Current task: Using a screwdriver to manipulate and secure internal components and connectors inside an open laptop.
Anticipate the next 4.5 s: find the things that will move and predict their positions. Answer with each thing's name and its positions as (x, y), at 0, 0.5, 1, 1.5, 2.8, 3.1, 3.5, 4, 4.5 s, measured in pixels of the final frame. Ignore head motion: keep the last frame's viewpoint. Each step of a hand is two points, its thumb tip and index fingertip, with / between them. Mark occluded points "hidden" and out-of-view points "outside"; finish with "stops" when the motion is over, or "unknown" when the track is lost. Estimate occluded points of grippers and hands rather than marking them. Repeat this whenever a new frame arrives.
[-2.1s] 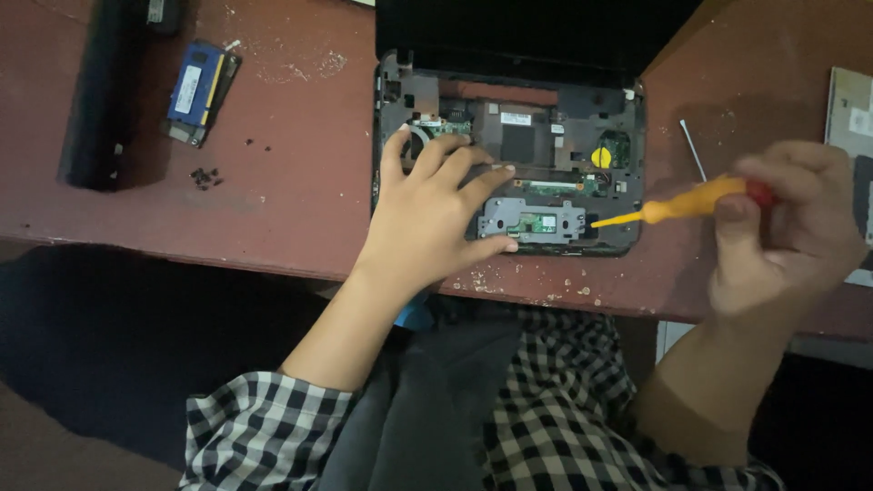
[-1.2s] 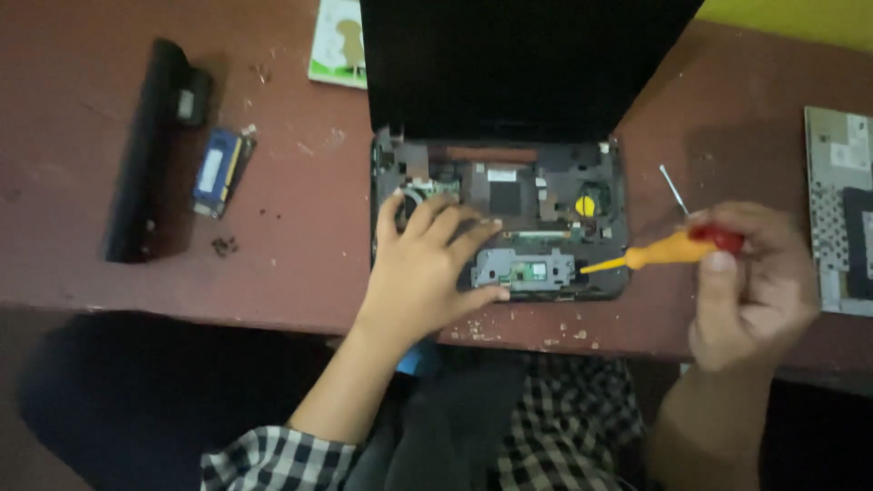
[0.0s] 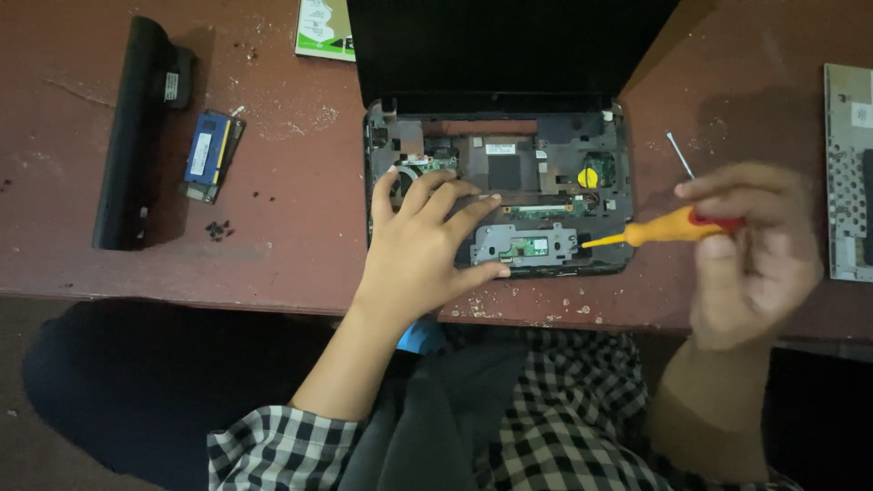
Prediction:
yellow screwdriver with red cap: (668, 229) (663, 226) (674, 221) (704, 226) hidden (791, 243) (700, 237) (669, 225) (668, 223)
left hand: (502, 271)/(493, 199) (502, 272)/(492, 198) (502, 272)/(491, 199) (505, 271)/(494, 199) (285, 195)/(278, 186) (281, 197)/(282, 173) (505, 278)/(488, 217) (497, 277)/(492, 217) (494, 269)/(482, 218)
right hand: (712, 230)/(701, 210) (685, 223)/(705, 200) (703, 220)/(715, 191) (745, 223)/(795, 201) unknown

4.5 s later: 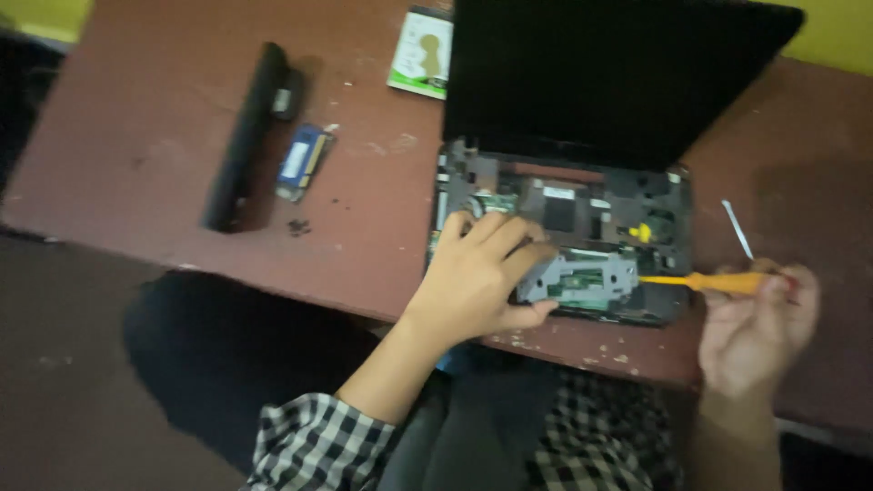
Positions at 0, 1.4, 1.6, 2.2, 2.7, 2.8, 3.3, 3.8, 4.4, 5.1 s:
gray metal touchpad bracket: (577, 277) (336, 193) (335, 191) (341, 189) (332, 189) (334, 190) (327, 194) (345, 193) (337, 186) (337, 182)
left hand: (549, 296)/(546, 247) (348, 218)/(307, 209) (349, 217)/(303, 205) (359, 213)/(311, 202) (347, 214)/(304, 198) (350, 215)/(303, 203) (342, 220)/(293, 207) (357, 219)/(312, 212) (355, 214)/(305, 205) (355, 208)/(301, 199)

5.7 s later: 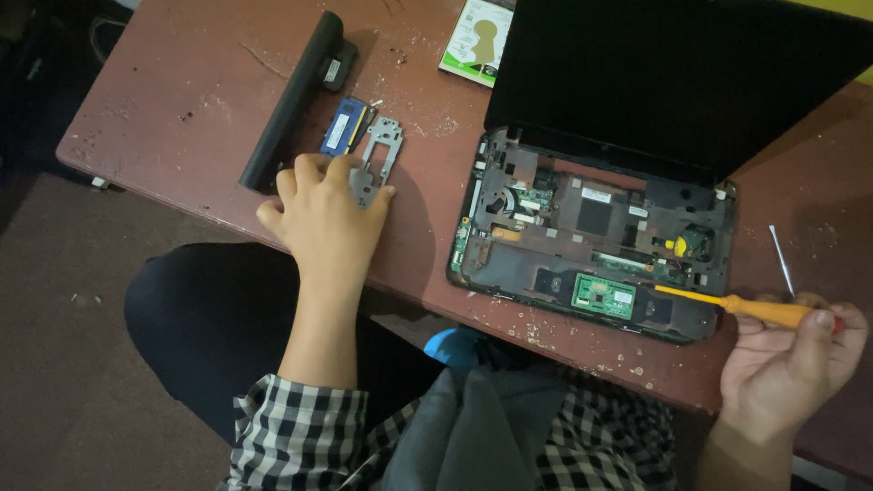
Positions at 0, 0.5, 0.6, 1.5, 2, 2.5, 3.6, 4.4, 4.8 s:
yellow screwdriver with red cap: (754, 308) (754, 308) (754, 308) (755, 307) (753, 305) (756, 307) (699, 286) (758, 252) (725, 304)
left hand: (388, 191)/(349, 162) (388, 191)/(360, 160) (388, 192)/(363, 161) (380, 192)/(376, 176) (311, 181)/(307, 170) (360, 200)/(381, 193) (522, 312)/(533, 221) (518, 296)/(521, 214) (528, 322)/(535, 237)
right hand: (817, 311)/(829, 311) (818, 312)/(830, 310) (818, 312)/(830, 310) (817, 311)/(829, 309) (816, 309)/(828, 308) (821, 309)/(832, 310) (703, 301)/(706, 316) (726, 304)/(698, 273) (651, 367)/(677, 312)

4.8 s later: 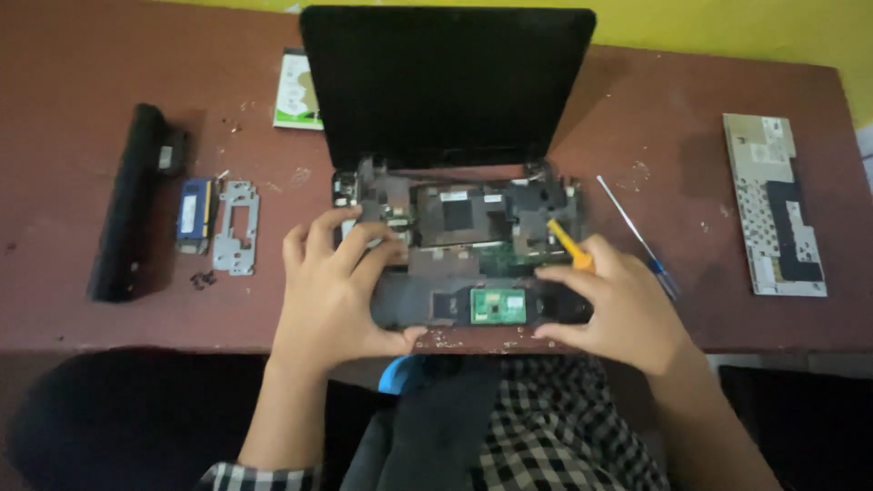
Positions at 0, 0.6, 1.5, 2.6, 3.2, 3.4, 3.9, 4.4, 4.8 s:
yellow screwdriver with red cap: (578, 255) outside (772, 217) (578, 163) (584, 155) (585, 157) (610, 140) (609, 128) (606, 127)
dark laptop palmrest cover: (471, 251) (781, 216) (757, 206) stops
left hand: (417, 332)/(398, 255) (406, 301)/(371, 225) (388, 267)/(364, 216) (385, 234)/(375, 202) (384, 236)/(374, 202) (384, 237)/(375, 201) (391, 233)/(378, 197) (548, 228)/(545, 217) (553, 230)/(551, 228)
right hand: (545, 329)/(547, 275) (770, 315)/(811, 304) (750, 229)/(753, 188) (557, 185)/(561, 166) (558, 184)/(569, 158) (555, 187)/(571, 159) (565, 170)/(597, 140) (573, 129)/(599, 128) (569, 127)/(593, 124)

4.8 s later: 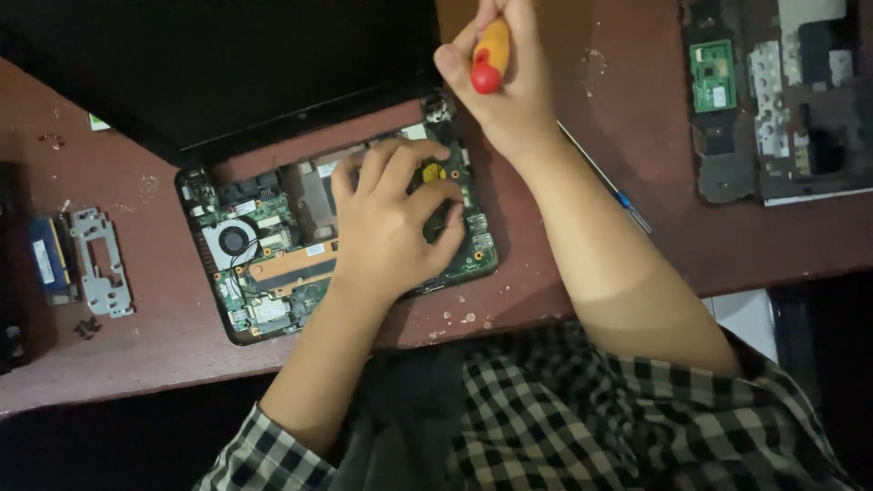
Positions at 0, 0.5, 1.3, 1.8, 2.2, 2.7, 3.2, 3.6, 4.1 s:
left hand: (454, 202)/(451, 201) (454, 208)/(450, 202) (459, 208)/(453, 199) (479, 214)/(453, 200) (462, 207)/(452, 195) (464, 207)/(456, 200) (464, 207)/(456, 198) (462, 208)/(455, 205) (368, 230)/(370, 222)
right hand: (440, 48)/(476, 32) (442, 45)/(474, 27) (445, 37)/(466, 65) (447, 36)/(467, 64) (447, 36)/(471, 67) (449, 39)/(468, 51) (449, 34)/(479, 63) (451, 35)/(478, 65) (435, 58)/(466, 34)

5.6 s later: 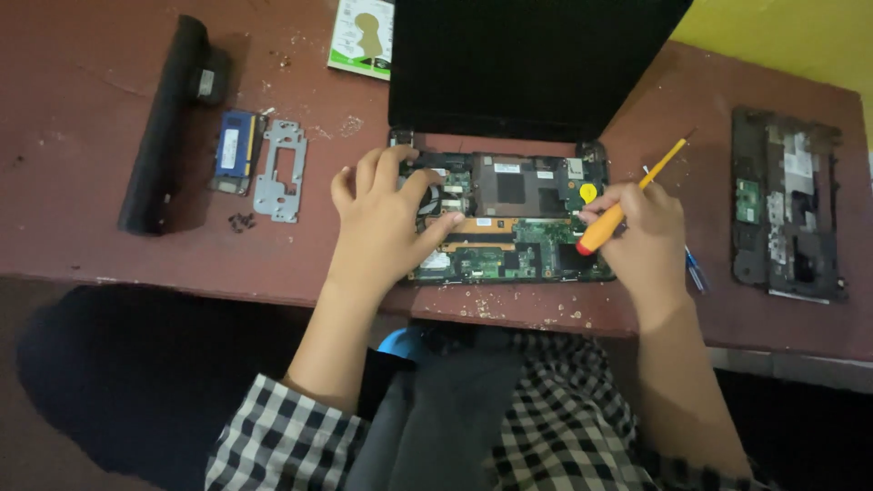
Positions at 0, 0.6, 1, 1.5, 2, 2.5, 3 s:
yellow screwdriver with red cap: (622, 209) (614, 204) (608, 208) (608, 214) (667, 201) (694, 243) (579, 257)
yellow coin cell battery: (588, 192) (588, 192) (587, 194) (587, 194) (617, 188) (626, 203) (626, 203)
left hand: (451, 220)/(434, 188) (432, 214)/(408, 175) (435, 247)/(414, 177) (437, 245)/(410, 165) (437, 246)/(416, 171) (429, 253)/(434, 195) (420, 247)/(419, 247)
right hand: (581, 215)/(605, 206) (590, 224)/(591, 212) (586, 231)/(590, 219) (583, 226)/(592, 223) (653, 193)/(659, 203) (655, 226)/(677, 236) (566, 267)/(581, 227)

